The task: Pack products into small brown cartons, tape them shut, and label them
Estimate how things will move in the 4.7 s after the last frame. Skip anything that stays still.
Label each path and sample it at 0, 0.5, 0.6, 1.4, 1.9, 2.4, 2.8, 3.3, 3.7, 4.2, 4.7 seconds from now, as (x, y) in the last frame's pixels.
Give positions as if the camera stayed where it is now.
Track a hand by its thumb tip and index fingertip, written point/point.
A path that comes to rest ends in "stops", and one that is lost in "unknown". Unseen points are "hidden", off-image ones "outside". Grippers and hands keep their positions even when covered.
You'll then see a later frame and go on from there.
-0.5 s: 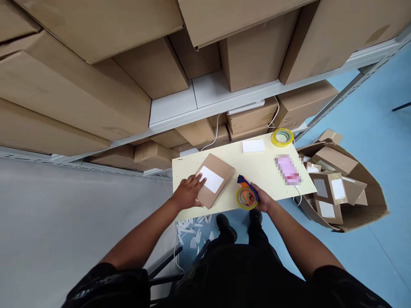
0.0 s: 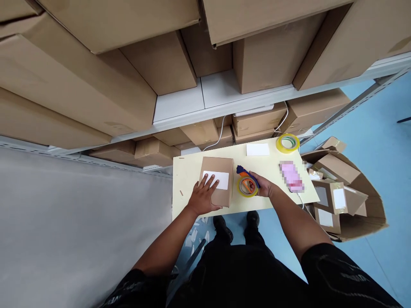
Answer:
flat brown carton with white label: (216, 181) (214, 174) (215, 172) (211, 183) (211, 183) (216, 178) (217, 177) (217, 176) (213, 184) stops
blue and orange tape dispenser with yellow tape roll: (248, 183) (258, 215) (254, 220) (245, 181) (254, 193) (241, 223) (226, 231) (229, 221) (250, 194) (250, 182) (250, 181)
left hand: (220, 208)/(218, 180) (227, 197)/(217, 174) (231, 192)/(217, 171) (211, 206)/(214, 185) (215, 201)/(215, 182) (230, 187)/(217, 174) (231, 183)/(217, 173) (211, 200)/(214, 181) (227, 211)/(226, 192) (219, 205)/(222, 184) (196, 209)/(213, 194)
right hand: (248, 172)/(243, 180) (258, 200)/(251, 208) (255, 205)/(249, 213) (242, 170)/(239, 177) (254, 182)/(250, 189) (245, 209)/(237, 219) (225, 214)/(218, 224) (232, 206)/(226, 213) (250, 183)/(245, 190) (247, 171)/(246, 179) (244, 169)/(245, 177)

